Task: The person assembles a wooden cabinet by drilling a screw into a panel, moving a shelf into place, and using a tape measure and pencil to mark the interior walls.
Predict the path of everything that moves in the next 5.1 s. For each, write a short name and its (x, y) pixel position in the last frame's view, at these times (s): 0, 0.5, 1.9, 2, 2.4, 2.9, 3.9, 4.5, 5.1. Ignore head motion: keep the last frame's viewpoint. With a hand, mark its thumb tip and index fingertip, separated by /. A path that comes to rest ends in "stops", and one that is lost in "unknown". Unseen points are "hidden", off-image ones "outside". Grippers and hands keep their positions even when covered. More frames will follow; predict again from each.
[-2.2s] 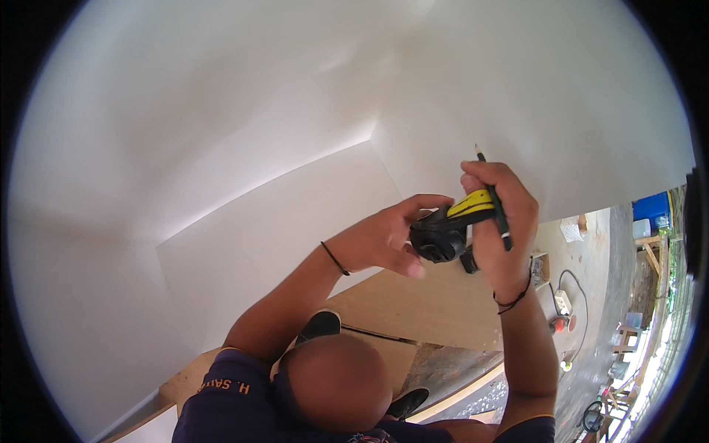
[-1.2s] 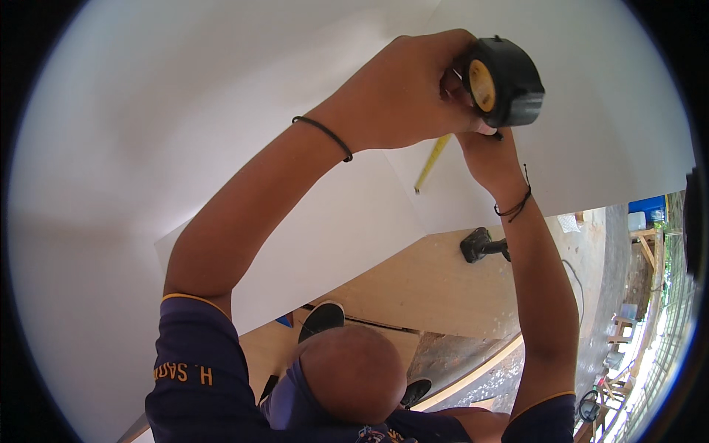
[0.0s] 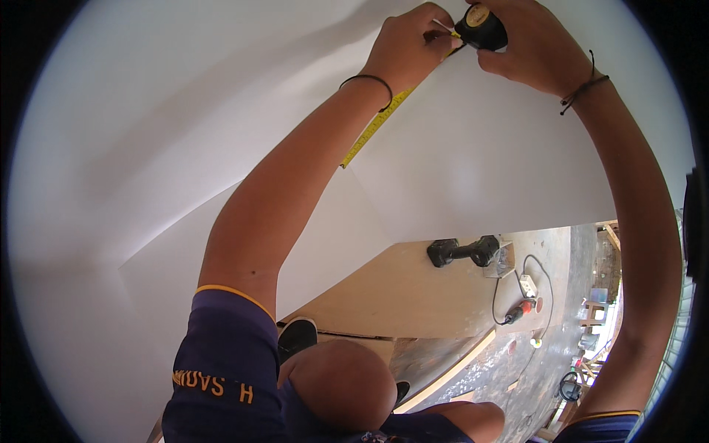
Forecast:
black tape measure with yellow blade: (482, 29) (482, 9) (450, 36) (449, 40) (446, 27) (438, 27) (439, 39) (437, 53) outside
dark pencil: hidden hidden (429, 11) (431, 17) (430, 11) (423, 15) (425, 26) (420, 35) outside
left hand: (450, 41)/(449, 30) (422, 43)/(428, 33) (429, 42)/(424, 39) (433, 47)/(429, 44) (416, 49)/(420, 44) (423, 73)/(425, 50) (447, 85)/(424, 58) (450, 86)/(430, 55) (463, 90)/(427, 60)
right hand: (491, 54)/(481, 8) (494, 29)/outside (455, 43)/(439, 22) (452, 46)/(443, 27) (451, 27)/(459, 30) (445, 32)/(434, 21) (446, 48)/(439, 37) (444, 56)/(437, 45) (483, 10)/outside

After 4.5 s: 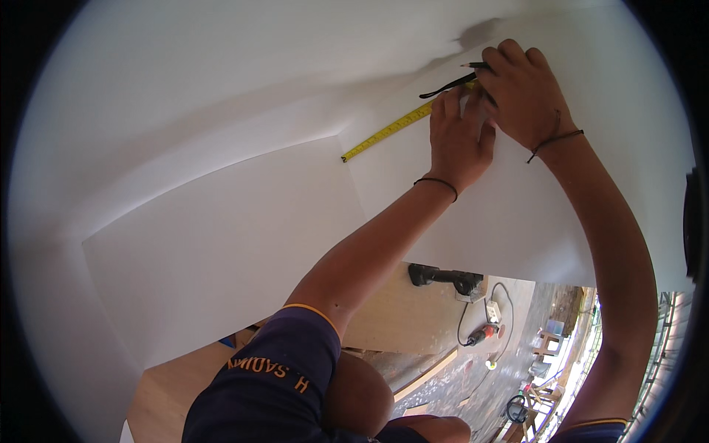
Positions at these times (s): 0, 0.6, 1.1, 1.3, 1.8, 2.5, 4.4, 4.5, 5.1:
black tape measure with yellow blade: (486, 89) (550, 55) (542, 57) (538, 59) (543, 68) (555, 72) (564, 83) (559, 88) (566, 80)
dark pencil: (476, 65) (543, 34) (532, 40) (529, 38) (539, 45) (550, 53) (533, 60) (528, 77) (495, 109)
left hand: (487, 124)/(477, 87) (499, 132)/(472, 91) (508, 128)/(476, 93) (525, 116)/(528, 118) (529, 72)/(549, 74) (556, 93)/(543, 81) (595, 132)/(544, 81) (595, 132)/(546, 84) (590, 122)/(556, 111)
right hand: (493, 95)/(491, 82) (550, 67)/(547, 47) (550, 56)/(543, 52) (551, 56)/(544, 53) (549, 67)/(554, 59) (561, 74)/(560, 64) (524, 99)/(511, 44) (518, 115)/(510, 64) (510, 140)/(501, 114)

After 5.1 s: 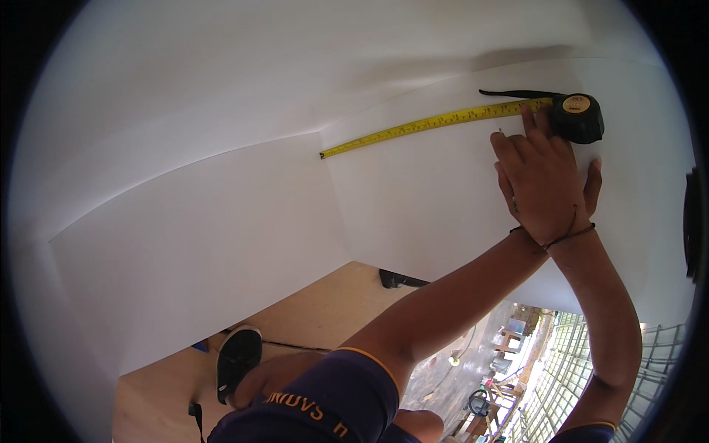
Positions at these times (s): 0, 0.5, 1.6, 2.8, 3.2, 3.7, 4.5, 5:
black tape measure with yellow blade: (577, 117) (580, 118) (578, 118) (577, 118) (579, 118) (582, 120) (565, 120) (578, 146)
dark pencil: (502, 134) (506, 128) (503, 126) (503, 125) (505, 125) (508, 131) (576, 91) (590, 128)
left hand: (592, 162)/(560, 145) (595, 160)/(560, 137) (595, 163)/(565, 142) (598, 162)/(568, 141) (597, 161)/(568, 141) (600, 162)/(567, 137) (573, 172)/(555, 117) (543, 128)/(541, 119)
right hand: (511, 168)/(507, 140) (515, 165)/(509, 134) (518, 158)/(509, 129) (519, 159)/(510, 131) (520, 159)/(510, 131) (522, 163)/(512, 137) (562, 126)/(564, 100) (587, 161)/(588, 137)

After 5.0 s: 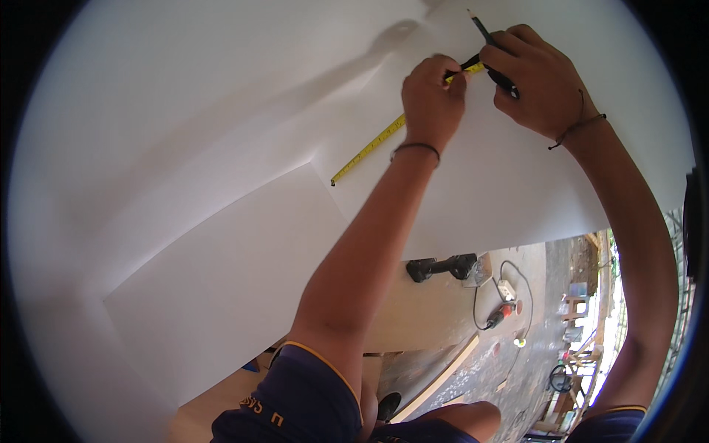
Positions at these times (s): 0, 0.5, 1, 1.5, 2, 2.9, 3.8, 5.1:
black tape measure with yellow blade: (498, 73) (525, 181) (576, 203) (558, 208) (555, 202) (453, 159) outside hidden
dark pencil: (492, 49) (533, 159) (582, 207) (576, 217) (574, 208) (457, 112) (323, 231) hidden
left hand: (465, 76)/(457, 69) (467, 198)/(459, 190) (471, 225)/(473, 226) (467, 224)/(466, 223) (465, 225)/(463, 224) (448, 178)/(441, 173) outside unknown
right hand: (509, 81)/(493, 59) (543, 200)/(541, 184) (578, 234)/(580, 220) (564, 234)/(565, 221) (565, 225)/(566, 211) (479, 165)/(477, 151) (320, 255)/(315, 232) unknown

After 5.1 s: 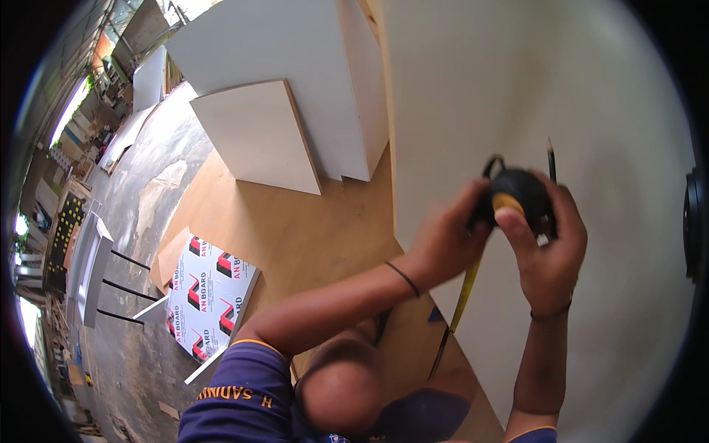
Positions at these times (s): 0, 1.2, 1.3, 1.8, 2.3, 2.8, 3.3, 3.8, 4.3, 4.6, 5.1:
black tape measure with yellow blade: (516, 200) (395, 56) (410, 67) (401, 50) (402, 106) (403, 96) (409, 88) (410, 82) (415, 89) (433, 99) (438, 101)
dark pencil: (552, 172) (431, 178) (432, 185) (416, 199) (421, 199) (419, 202) (417, 203) (417, 204) (421, 200) (437, 199) (439, 166)
left hand: (483, 219)/(486, 177) (428, 71)/(441, 27) (419, 70)/(439, 34) (423, 73)/(420, 49) (408, 82)/(427, 80) (398, 79)/(425, 82) (396, 65)/(422, 68) (398, 68)/(420, 65) (406, 77)/(433, 79) (410, 78)/(433, 79) (417, 80)/(439, 84)
right hand: (507, 211)/(529, 179) (419, 189)/(417, 184) (416, 192)/(417, 187) (401, 210)/(407, 204) (406, 207)/(410, 202) (404, 209)/(408, 205) (403, 210)/(406, 208) (403, 211)/(406, 209) (403, 211)/(410, 205) (423, 198)/(433, 187) (429, 154)/(432, 149)

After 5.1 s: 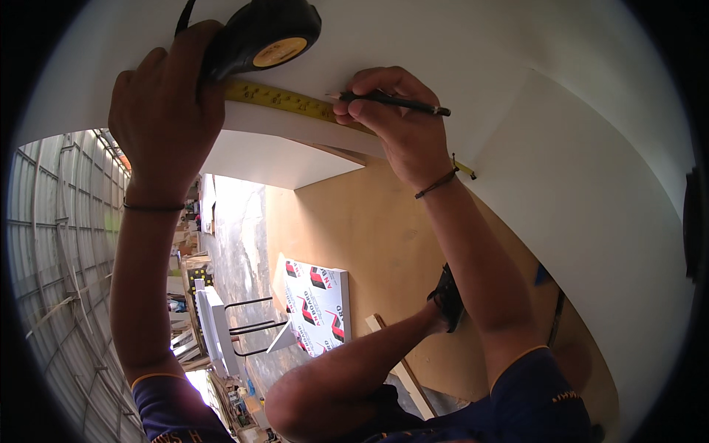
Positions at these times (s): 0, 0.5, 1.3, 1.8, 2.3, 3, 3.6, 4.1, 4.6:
black tape measure with yellow blade: (266, 35) (269, 37) (266, 37) (266, 37) outside hidden hidden outside outside
dark pencil: (391, 102) (384, 101) (383, 102) (383, 102) (532, 220) (582, 205) (528, 46) (509, 40) (512, 45)
left hand: (202, 64)/(219, 31) (193, 62)/(210, 31) (194, 62)/(207, 30) (205, 58)/(222, 27) (223, 4)/outside unknown
right hand: (355, 100)/(355, 87) (340, 103)/(344, 94) (340, 103)/(342, 94) (339, 104)/(341, 95) (512, 181)/(502, 160) (574, 174)/(568, 159) (513, 32)/(511, 20) (495, 36)/(494, 30) (501, 39)/(501, 34)

